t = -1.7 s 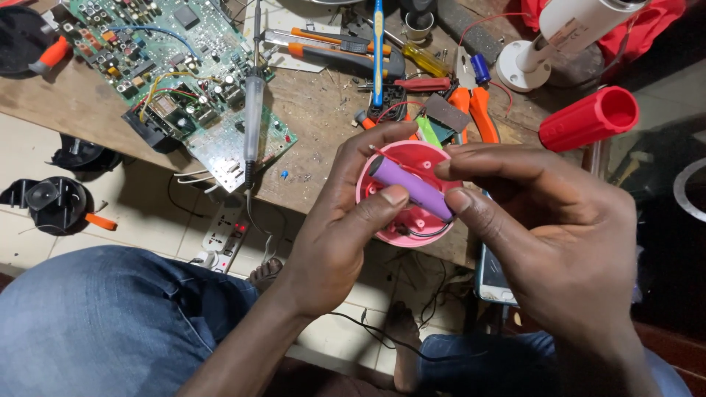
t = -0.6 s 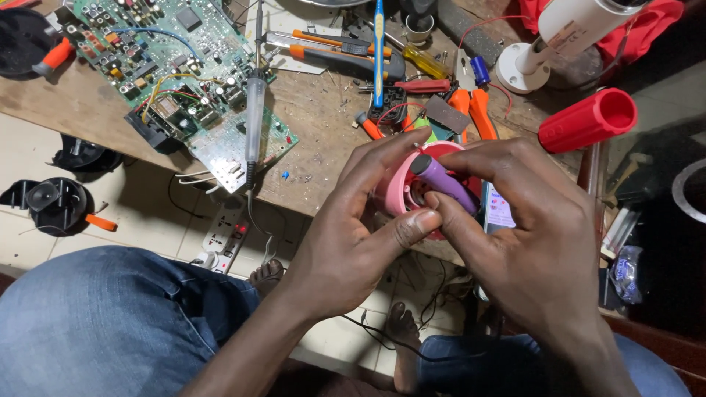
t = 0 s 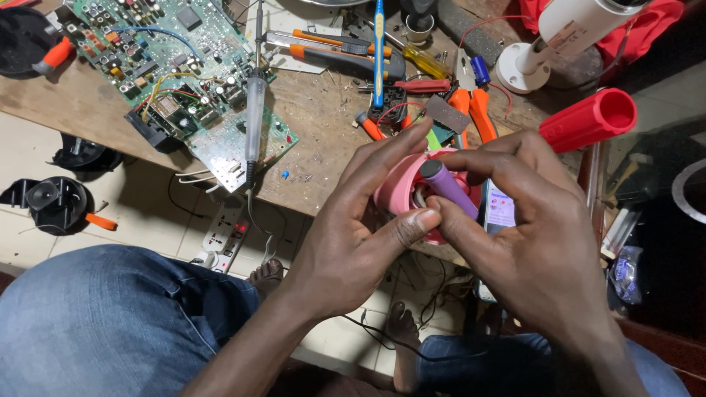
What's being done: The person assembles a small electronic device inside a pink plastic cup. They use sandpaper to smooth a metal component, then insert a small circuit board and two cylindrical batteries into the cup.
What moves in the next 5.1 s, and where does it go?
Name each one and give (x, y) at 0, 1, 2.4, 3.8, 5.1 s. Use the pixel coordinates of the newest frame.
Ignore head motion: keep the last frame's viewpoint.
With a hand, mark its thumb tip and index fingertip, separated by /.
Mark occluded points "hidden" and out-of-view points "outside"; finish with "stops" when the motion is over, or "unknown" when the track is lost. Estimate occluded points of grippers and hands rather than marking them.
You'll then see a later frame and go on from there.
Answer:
pink plastic cup: (419, 193) (422, 191) (417, 177) (419, 180) (422, 171)
purple battery with small green circuit board: (448, 190) (451, 169) (431, 163) (436, 174) (438, 163)
left hand: (435, 211)/(424, 124) (452, 252)/(430, 132) (425, 213)/(413, 127) (421, 212)/(427, 139) (425, 201)/(426, 132)
right hand: (435, 200)/(439, 156) (446, 187)/(445, 179) (424, 208)/(429, 203) (415, 200)/(409, 200) (429, 195)/(434, 204)

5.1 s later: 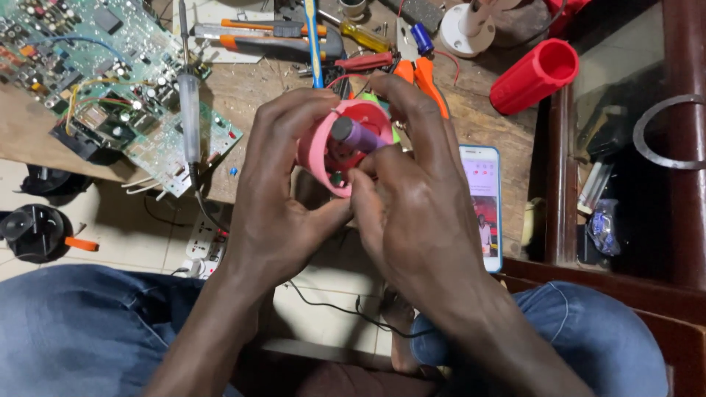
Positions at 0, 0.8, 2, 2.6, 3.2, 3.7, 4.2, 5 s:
pink plastic cup: (344, 148) (322, 138) (306, 138) (294, 135) (301, 138) (293, 141) (292, 140) (296, 132)
purple battery with small green circuit board: (360, 138) (385, 96) (390, 139) (384, 140) (383, 140) (377, 139) (404, 85) (397, 92)
left hand: (356, 178)/(338, 106) (354, 181)/(308, 89) (321, 181)/(308, 97) (296, 176)/(288, 92) (292, 178)/(303, 115) (306, 173)/(294, 119) (318, 172)/(312, 149) (333, 166)/(333, 166)
right hand: (357, 172)/(364, 180) (415, 123)/(408, 128) (408, 159)/(409, 169) (403, 162)/(406, 170) (404, 163)/(405, 173) (394, 163)/(397, 173) (418, 100)/(426, 107) (355, 175)/(353, 162)

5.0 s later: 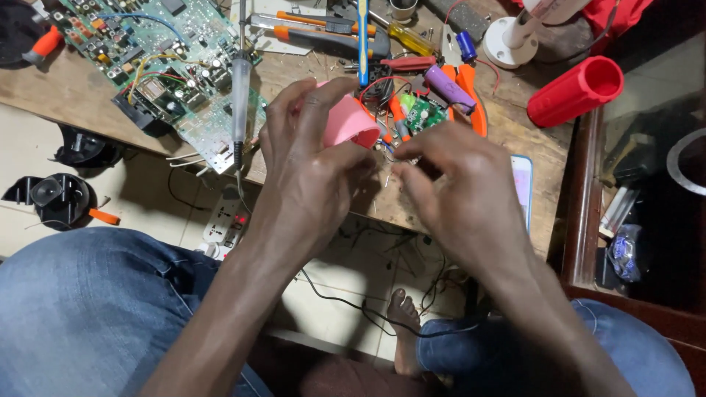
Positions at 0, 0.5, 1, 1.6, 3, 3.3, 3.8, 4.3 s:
left hand: (375, 157)/(375, 157) (372, 176)/(377, 156) (366, 146)/(371, 146) (374, 167)/(366, 162) (378, 156)/(375, 154) (386, 161)/(371, 158) (363, 150)/(379, 157) (381, 167)/(369, 160)
right hand: (396, 168)/(395, 155) (383, 168)/(379, 162) (389, 148)/(400, 152) (389, 161)/(387, 152) (384, 168)/(391, 162) (392, 169)/(394, 178) (383, 168)/(378, 178) (388, 170)/(397, 175)

